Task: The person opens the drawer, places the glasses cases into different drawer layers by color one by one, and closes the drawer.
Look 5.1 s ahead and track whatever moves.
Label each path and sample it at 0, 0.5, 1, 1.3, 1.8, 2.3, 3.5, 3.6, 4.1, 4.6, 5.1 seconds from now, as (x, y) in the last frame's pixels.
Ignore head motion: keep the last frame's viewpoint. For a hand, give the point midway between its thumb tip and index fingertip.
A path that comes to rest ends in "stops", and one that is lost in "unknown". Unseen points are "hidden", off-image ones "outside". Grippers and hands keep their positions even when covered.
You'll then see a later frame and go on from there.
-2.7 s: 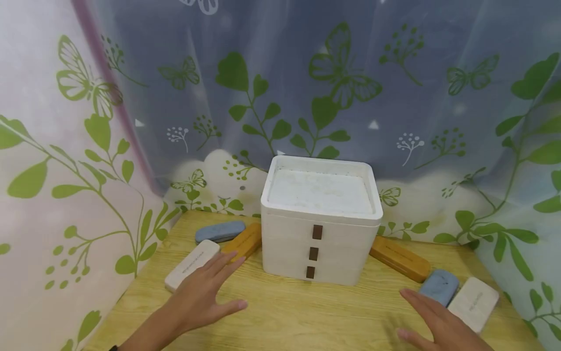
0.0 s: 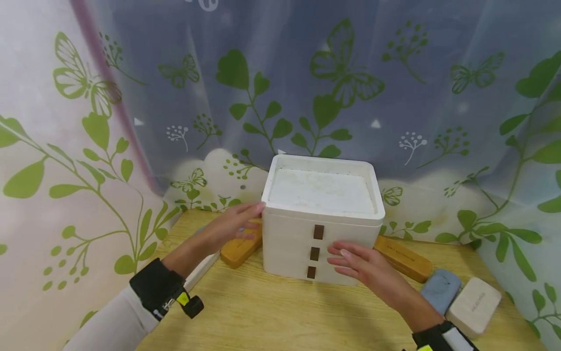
white plastic drawer with brown pull tab: (320, 229) (320, 229) (320, 229) (320, 229) (320, 229) (320, 231) (320, 243) (320, 244) (321, 249) (321, 256) (321, 259)
left hand: (264, 204) (271, 198) stops
right hand: (335, 243) (324, 240) (319, 240) (317, 238) (318, 239) (318, 243) (320, 258) (320, 259) (321, 265) (322, 272) (321, 277)

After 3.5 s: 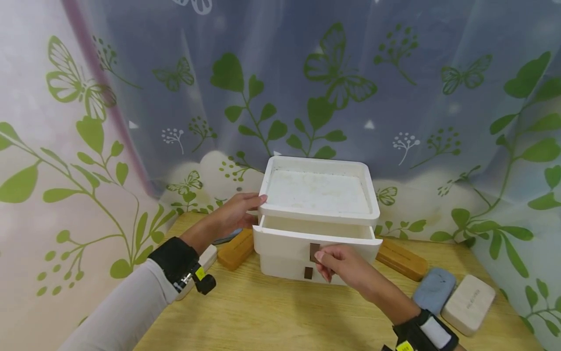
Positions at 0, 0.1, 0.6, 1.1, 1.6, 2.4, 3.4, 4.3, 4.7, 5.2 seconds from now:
white plastic drawer with brown pull tab: (316, 244) (316, 245) (317, 250) (317, 256) (317, 260) (317, 266) (316, 272) (316, 278) stops
right hand: (316, 259) (317, 259) (317, 265) (318, 272) (317, 277) (317, 285) (317, 292) (315, 298) (314, 297) (316, 304)

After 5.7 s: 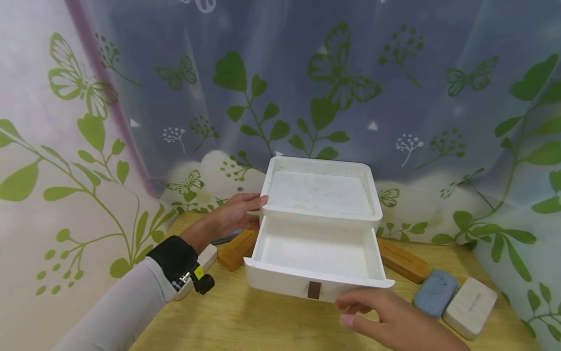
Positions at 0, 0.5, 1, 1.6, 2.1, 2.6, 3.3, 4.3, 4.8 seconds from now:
right hand: (337, 304) (374, 293) (399, 272) (397, 247) (388, 247) (386, 246) (389, 247) (390, 262) (391, 261)

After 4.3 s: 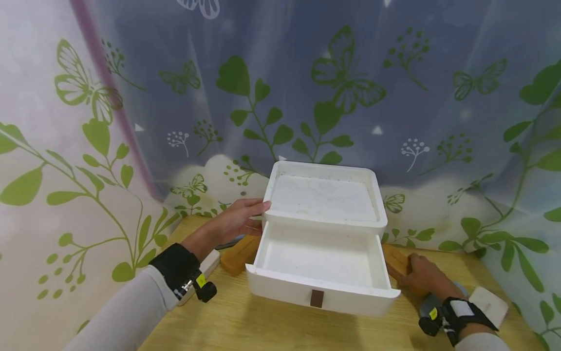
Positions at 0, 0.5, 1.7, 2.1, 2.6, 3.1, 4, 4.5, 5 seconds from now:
orange-brown glasses case: (401, 264) (402, 265) (425, 248) (421, 228) (413, 217) (385, 221) (339, 236) (329, 250) (328, 257)
right hand: (396, 269) (396, 268) (420, 243) (420, 225) (413, 218) (387, 223) (343, 236) (330, 249) (331, 257)

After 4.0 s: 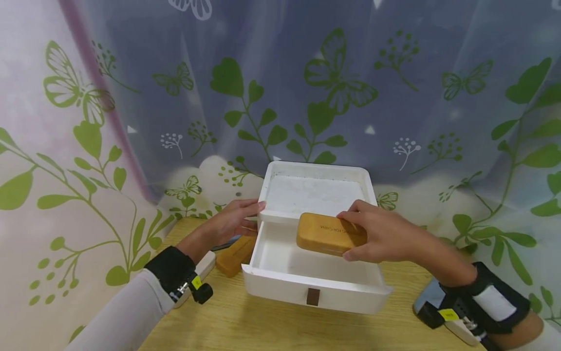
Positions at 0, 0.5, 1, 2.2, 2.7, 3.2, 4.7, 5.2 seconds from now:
orange-brown glasses case: (333, 235) (324, 249) (323, 256) (321, 250) stops
right hand: (337, 235) (325, 247) (327, 256) (330, 255) (327, 250) (324, 245) (363, 209) (364, 208)

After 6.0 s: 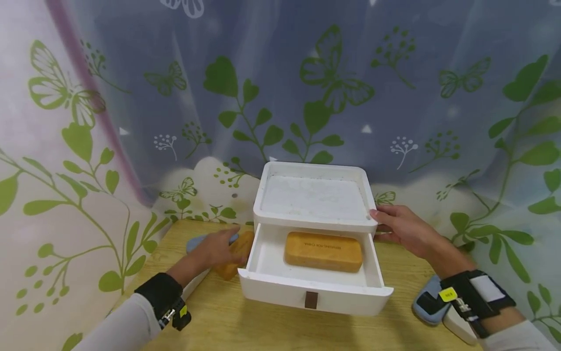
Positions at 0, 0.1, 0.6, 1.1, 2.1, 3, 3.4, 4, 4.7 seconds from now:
orange-brown glasses case: (237, 254) (237, 254) (239, 253) (239, 253) (235, 249) (218, 234) (209, 224) (242, 219) (298, 228)
left hand: (245, 239) (245, 242) (244, 252) (239, 258) (233, 254) (217, 235) (207, 225) (231, 221) (277, 225)

